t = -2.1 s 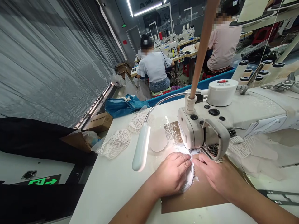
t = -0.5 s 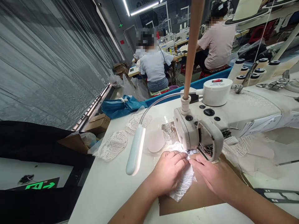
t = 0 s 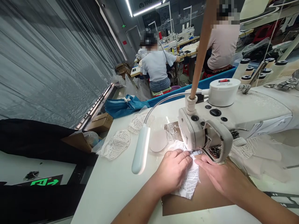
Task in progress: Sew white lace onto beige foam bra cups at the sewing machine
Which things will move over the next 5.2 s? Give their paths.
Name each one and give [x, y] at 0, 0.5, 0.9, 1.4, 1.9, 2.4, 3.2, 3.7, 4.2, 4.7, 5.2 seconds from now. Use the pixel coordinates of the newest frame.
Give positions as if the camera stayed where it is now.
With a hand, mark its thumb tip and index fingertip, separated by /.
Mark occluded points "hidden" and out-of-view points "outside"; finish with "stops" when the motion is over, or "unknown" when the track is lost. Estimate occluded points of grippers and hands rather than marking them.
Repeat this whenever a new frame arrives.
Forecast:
beige foam bra cup with white lace: [187, 172] [183, 167] [183, 163] [183, 162] [182, 160] [182, 159] [181, 156] [182, 156] [182, 157] [181, 157] [180, 154]
left hand: [186, 169]/[193, 160] [183, 165]/[190, 155] [181, 165]/[188, 157] [184, 165]/[181, 171] [185, 165]/[181, 171] [186, 172]/[190, 161] [185, 173]/[191, 163] [183, 176]/[192, 170] [187, 178]/[195, 173] [188, 180]/[195, 174] [190, 177]/[194, 169]
right hand: [210, 165]/[195, 163] [211, 166]/[194, 158] [210, 164]/[194, 157] [210, 165]/[194, 159] [210, 169]/[192, 165] [213, 170]/[195, 162] [213, 172]/[194, 164] [219, 184]/[199, 181] [217, 183]/[199, 181] stops

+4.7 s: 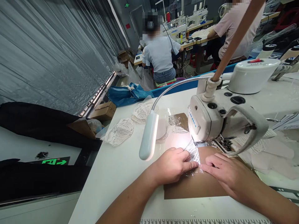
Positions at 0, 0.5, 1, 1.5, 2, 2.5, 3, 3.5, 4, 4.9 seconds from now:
beige foam bra cup with white lace: [185, 147] [184, 144] [183, 142] [180, 138] [177, 134] [183, 150] [181, 150] [181, 150] [177, 141] [175, 140]
left hand: [191, 169]/[198, 165] [193, 167]/[198, 160] [193, 162]/[197, 151] [190, 158]/[197, 150] [189, 152]/[193, 144] [198, 169]/[186, 156] [199, 171]/[198, 162] [199, 165]/[201, 158] [191, 154]/[194, 147] [181, 148]/[185, 144]
right hand: [220, 173]/[202, 170] [219, 173]/[201, 169] [218, 171]/[204, 171] [218, 160]/[200, 152] [219, 159]/[199, 151] [219, 158]/[202, 151] [216, 172]/[203, 173] [216, 170]/[205, 172] [215, 160]/[198, 152] [240, 180]/[224, 169]

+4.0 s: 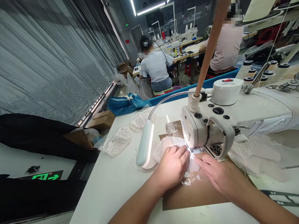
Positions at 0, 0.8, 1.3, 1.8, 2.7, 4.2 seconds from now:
beige foam bra cup with white lace: [174, 148] [173, 147] [200, 201] [196, 196] [189, 205] [194, 207]
black thread snips: [281, 198] hidden hidden [265, 219] [212, 217] [212, 184]
left hand: [188, 161]/[191, 154] [178, 156]/[182, 151] [204, 221]/[204, 194] [186, 193]/[178, 157] [194, 188]/[192, 176] [194, 184]/[192, 181]
right hand: [211, 166]/[195, 159] [235, 185]/[220, 175] unknown

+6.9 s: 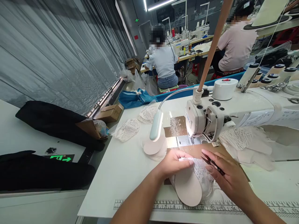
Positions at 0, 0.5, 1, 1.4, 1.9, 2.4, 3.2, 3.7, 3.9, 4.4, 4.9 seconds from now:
beige foam bra cup with white lace: [192, 182] [192, 182] [191, 182] [191, 183] [191, 184] [192, 188] [193, 190] [192, 186] [192, 185] stops
black thread snips: [214, 164] [206, 166] [205, 166] [205, 166] [204, 166] [208, 169] [210, 165] [204, 171] [203, 170] stops
left hand: [195, 162]/[195, 164] [195, 162]/[199, 162] [194, 161]/[199, 162] [194, 162]/[199, 163] [195, 163]/[198, 165] [198, 167]/[196, 168] [198, 173]/[197, 170] [193, 167]/[194, 158] [191, 163]/[193, 156] stops
right hand: [205, 165]/[200, 152] [204, 167]/[199, 155] [203, 166]/[199, 155] [203, 166]/[199, 155] [202, 166]/[199, 155] [202, 167]/[199, 162] [205, 163]/[203, 165] [203, 172]/[196, 159] [203, 170]/[196, 158] [203, 169]/[199, 157] [204, 168]/[199, 156]

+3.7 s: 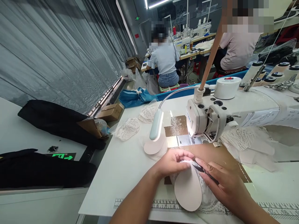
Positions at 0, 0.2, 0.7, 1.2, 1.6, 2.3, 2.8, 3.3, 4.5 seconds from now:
black thread snips: [205, 172] [204, 170] [204, 169] [204, 168] [204, 168] [199, 165] [198, 165] [211, 169] [210, 168]
left hand: [193, 167]/[195, 158] [192, 164]/[194, 156] [192, 162]/[194, 155] [192, 162]/[194, 154] [192, 162]/[194, 154] [193, 163]/[194, 155] [194, 163]/[194, 155] [197, 170]/[197, 159] [202, 171]/[200, 174]
right hand: [204, 172]/[197, 159] [204, 171]/[197, 159] [204, 170]/[199, 157] [204, 169]/[200, 157] [203, 168]/[200, 157] [205, 170]/[198, 159] [206, 172]/[196, 161] [203, 167]/[196, 163] [206, 166]/[205, 170]

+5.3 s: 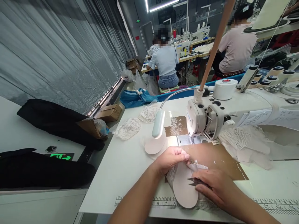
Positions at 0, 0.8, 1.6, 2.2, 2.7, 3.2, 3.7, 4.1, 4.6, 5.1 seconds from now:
beige foam bra cup with white lace: [189, 185] [189, 185] [192, 181] [193, 160] [189, 155] [186, 153] stops
black thread snips: [199, 182] [202, 165] [219, 154] [241, 162] stops
left hand: [192, 157]/[189, 163] [190, 153]/[189, 157] [183, 167]/[182, 155] [191, 154]/[194, 150] [185, 152]/[193, 145] [189, 153]/[191, 153] [188, 153]/[189, 154] [188, 150]/[186, 153] [187, 149]/[188, 150] [185, 157]/[193, 150]
right hand: [197, 185]/[194, 182] [199, 165]/[196, 163] [215, 153]/[214, 150] [203, 155]/[200, 159] [204, 152]/[195, 152] [206, 164]/[195, 165] [205, 156]/[194, 153] [206, 152]/[195, 146] [211, 156]/[194, 147] [209, 153]/[194, 148]

